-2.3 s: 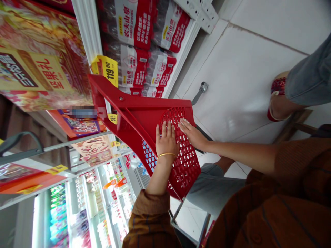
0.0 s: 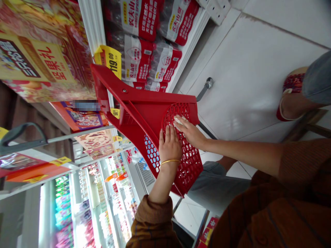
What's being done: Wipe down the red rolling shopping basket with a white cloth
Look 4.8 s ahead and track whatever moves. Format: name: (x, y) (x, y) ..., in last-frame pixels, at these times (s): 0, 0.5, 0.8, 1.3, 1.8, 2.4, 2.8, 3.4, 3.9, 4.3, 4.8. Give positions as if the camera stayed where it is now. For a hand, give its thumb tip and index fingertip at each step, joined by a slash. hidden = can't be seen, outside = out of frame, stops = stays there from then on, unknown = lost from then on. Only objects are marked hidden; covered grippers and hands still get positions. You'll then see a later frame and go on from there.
red rolling shopping basket: (155, 128) (156, 129) (156, 127) (156, 128) (156, 128) (155, 129) (155, 129) (155, 128) (155, 128) (155, 130) (154, 135)
white cloth: (177, 121) (183, 133) (172, 108) (175, 124) (178, 120) (173, 117) (176, 134) (167, 117) (169, 131) (176, 144) (162, 124)
left hand: (178, 139)/(175, 127) (177, 141)/(176, 129) (176, 142)/(175, 129) (176, 145)/(174, 131) (176, 146)/(174, 133) (175, 147)/(173, 134) (176, 149)/(172, 135) (171, 154)/(169, 139) (170, 157)/(169, 142) (170, 160)/(169, 145) (173, 160)/(160, 151)
right hand: (183, 129)/(172, 121) (191, 138)/(179, 136) (179, 117)/(165, 108) (181, 131)/(169, 124) (182, 126)/(175, 115) (174, 125)/(168, 115) (180, 144)/(172, 137) (167, 121)/(160, 112) (175, 138)/(164, 133) (182, 152)/(172, 149) (165, 131)/(155, 124)

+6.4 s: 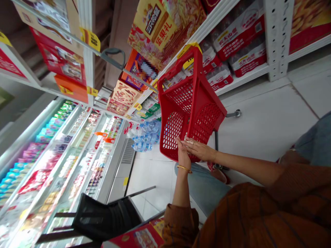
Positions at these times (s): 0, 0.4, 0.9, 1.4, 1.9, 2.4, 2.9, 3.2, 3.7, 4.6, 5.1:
white cloth: (186, 140) (186, 136) (192, 129) (189, 137) (193, 126) (190, 129) (188, 135) (190, 132) (185, 141) (191, 133) (191, 131)
left hand: (179, 147)/(174, 138) (191, 147)/(179, 139) (197, 142)/(186, 136) (195, 144)/(189, 138) (196, 142)/(188, 137) (197, 144)/(189, 138) (190, 150)/(185, 144) (189, 152)/(184, 145) (185, 151)/(184, 145) stops
right hand: (191, 152)/(182, 149) (192, 146)/(184, 145) (195, 131)/(188, 131) (193, 138)/(186, 138) (195, 126)/(191, 127) (196, 128)/(188, 131) (190, 140)/(188, 137) (194, 139)/(188, 137) (186, 145)/(182, 142) (196, 135)/(189, 135) (195, 133)/(189, 133)

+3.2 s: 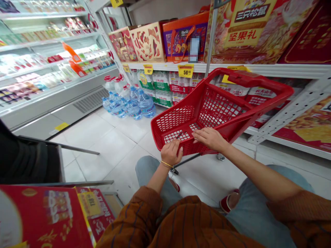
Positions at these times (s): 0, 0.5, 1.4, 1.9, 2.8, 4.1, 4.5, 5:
red rolling shopping basket: (204, 118) (205, 118) (205, 117) (208, 119) (213, 120) (206, 123) stops
white cloth: (196, 134) (188, 138) (196, 135) (199, 133) (204, 131) (212, 129) (210, 133) (210, 131)
left hand: (181, 148)/(181, 140) (179, 145)/(181, 140) (182, 144)/(183, 139) (180, 143)/(182, 138) (193, 143)/(192, 133) (194, 146)/(192, 134) (195, 146)/(192, 134) (191, 145)/(190, 135)
right hand: (195, 141)/(191, 136) (186, 142)/(184, 136) (198, 139)/(193, 136) (200, 137)/(196, 134) (208, 137)/(201, 132) (215, 134)/(207, 130) (208, 137)/(204, 131) (212, 135)/(205, 131)

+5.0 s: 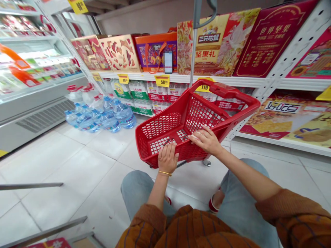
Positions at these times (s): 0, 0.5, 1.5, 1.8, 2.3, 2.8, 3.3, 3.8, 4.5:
red rolling shopping basket: (186, 128) (185, 129) (173, 135) (173, 136) (173, 136) (172, 135) (172, 134) (173, 133) (181, 132)
white cloth: (193, 137) (207, 129) (195, 133) (200, 130) (203, 131) (205, 129) (218, 125) (213, 126) (211, 131)
left hand: (177, 154)/(175, 143) (175, 154)/(173, 144) (192, 144)/(187, 135) (192, 144)/(187, 135) (192, 146)/(187, 135) (190, 146)/(187, 136) (190, 145)/(186, 135) (189, 145)/(184, 135) (210, 137)/(208, 120)
right hand: (195, 140)/(188, 138) (209, 132)/(201, 130) (197, 137)/(190, 134) (201, 135)/(195, 132) (202, 135)/(197, 129) (206, 134)/(199, 130) (217, 125)/(213, 118) (212, 128)/(214, 120) (208, 133)/(217, 125)

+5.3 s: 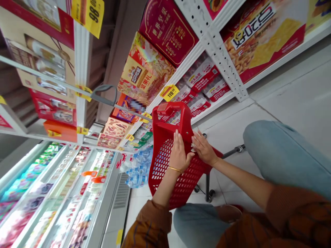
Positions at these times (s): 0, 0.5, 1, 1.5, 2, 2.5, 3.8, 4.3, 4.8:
red rolling shopping basket: (176, 158) (185, 156) (185, 153) (184, 153) (183, 151) (182, 150) (180, 149) stops
white cloth: (194, 145) (197, 138) (198, 143) (200, 142) (202, 145) (203, 143) (208, 147) (209, 153) (210, 155)
left hand: (194, 154)/(179, 135) (191, 142)/(197, 130) (190, 144)/(194, 131) (194, 146)/(200, 136) (192, 146)/(197, 137) (199, 148)/(204, 141) (205, 151)/(206, 146) (205, 153)/(206, 148) (204, 153)/(205, 148)
right hand: (194, 147)/(193, 138) (197, 143)/(199, 132) (197, 148)/(199, 138) (199, 147)/(201, 136) (201, 150)/(203, 140) (202, 150)/(204, 139) (207, 153)/(209, 143) (208, 156)/(211, 147) (209, 158)/(209, 149)

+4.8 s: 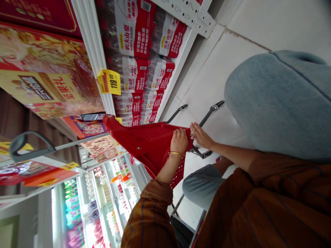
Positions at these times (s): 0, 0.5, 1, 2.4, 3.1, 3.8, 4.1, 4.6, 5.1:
red rolling shopping basket: (157, 147) (157, 148) (155, 149) (154, 157) (147, 167) (144, 174) (144, 176) (145, 176) (146, 178)
white cloth: (192, 132) (187, 132) (181, 135) (157, 142) (144, 146) (128, 147) (128, 144) (125, 148) (134, 143)
left hand: (185, 136)/(184, 129) (184, 136)/(184, 129) (167, 140)/(169, 132) (157, 146)/(158, 135) (147, 151)/(134, 147) (155, 153)/(129, 153) (154, 151)/(131, 149) (144, 150)/(133, 145) (146, 149)/(131, 148)
right hand: (193, 134)/(190, 126) (189, 136)/(185, 127) (182, 137)/(177, 128) (161, 145)/(154, 136) (149, 150)/(139, 141) (141, 153)/(127, 161) (142, 146)/(132, 153) (139, 148)/(128, 155) (140, 142)/(135, 145)

